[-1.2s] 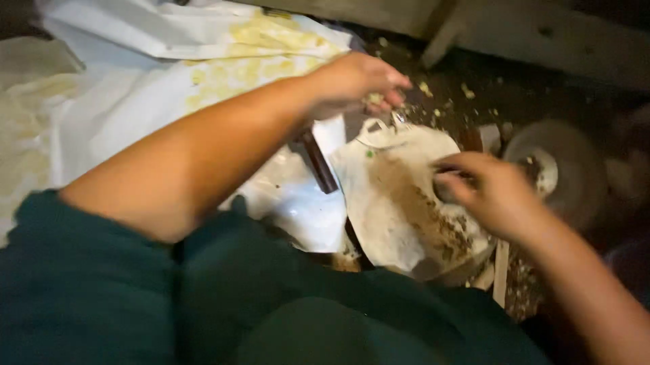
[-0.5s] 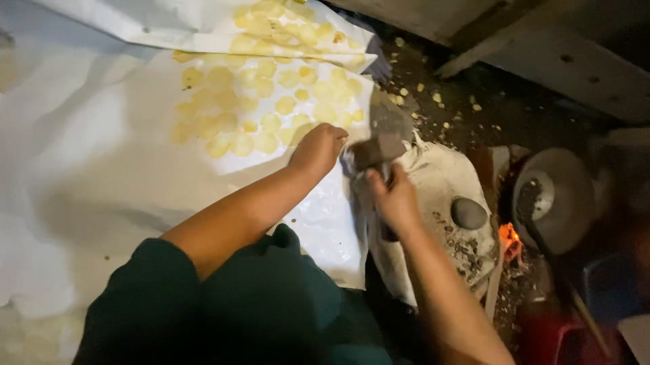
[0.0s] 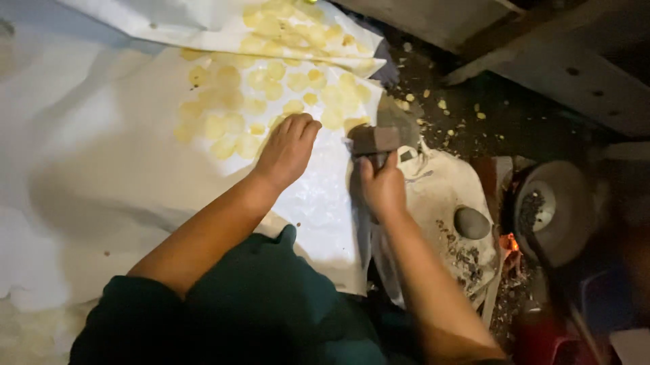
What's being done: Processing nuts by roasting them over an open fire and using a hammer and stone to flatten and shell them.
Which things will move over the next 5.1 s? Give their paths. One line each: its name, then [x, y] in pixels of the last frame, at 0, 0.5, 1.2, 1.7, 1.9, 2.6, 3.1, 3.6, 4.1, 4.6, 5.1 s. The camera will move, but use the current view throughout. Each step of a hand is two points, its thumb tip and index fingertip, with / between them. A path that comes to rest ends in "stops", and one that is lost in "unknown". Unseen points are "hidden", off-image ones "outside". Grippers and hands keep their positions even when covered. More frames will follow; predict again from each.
heavy block-headed hammer: [375, 150] [379, 139] [370, 131] [399, 122] [393, 131] [344, 132] [322, 170] [318, 159] [351, 155] [310, 142] [351, 150]
left hand: [310, 137]/[316, 126] [320, 141]/[322, 138] [292, 131]/[290, 127] [315, 142]/[316, 135] [310, 141]/[314, 134] [296, 148]/[302, 131] [276, 153]/[273, 127] [262, 145]/[261, 137] [282, 163]/[280, 155] [245, 147]/[242, 137] [265, 170]/[260, 163]
right hand: [367, 157]/[387, 147] [370, 153]/[385, 148] [359, 144]/[377, 141] [383, 142]/[394, 144] [367, 157]/[384, 143] [345, 146]/[359, 146] [325, 181]/[349, 164] [321, 162]/[341, 150] [335, 176]/[339, 174] [312, 164]/[332, 154] [340, 175]/[343, 182]

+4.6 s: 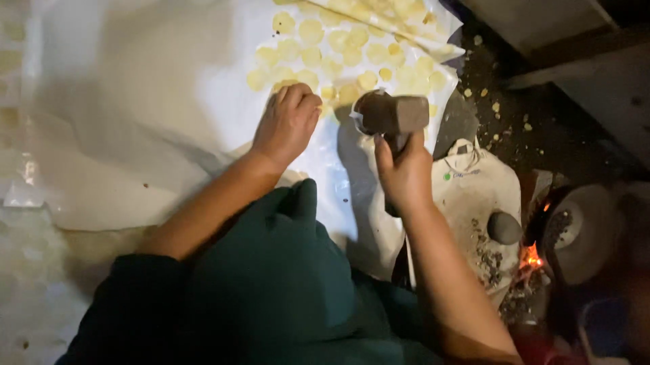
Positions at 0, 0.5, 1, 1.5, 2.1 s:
heavy block-headed hammer: [393, 125] [467, 138] [368, 144] [397, 120] [336, 126]
left hand: [319, 118]/[319, 107] [332, 144]/[328, 137] [310, 128]/[317, 119] [308, 142]/[313, 118] [266, 115]/[268, 95]
right hand: [377, 148]/[397, 142] [420, 163]/[419, 170] [356, 161]/[373, 149] [378, 146]/[389, 141] [330, 147]/[348, 132]

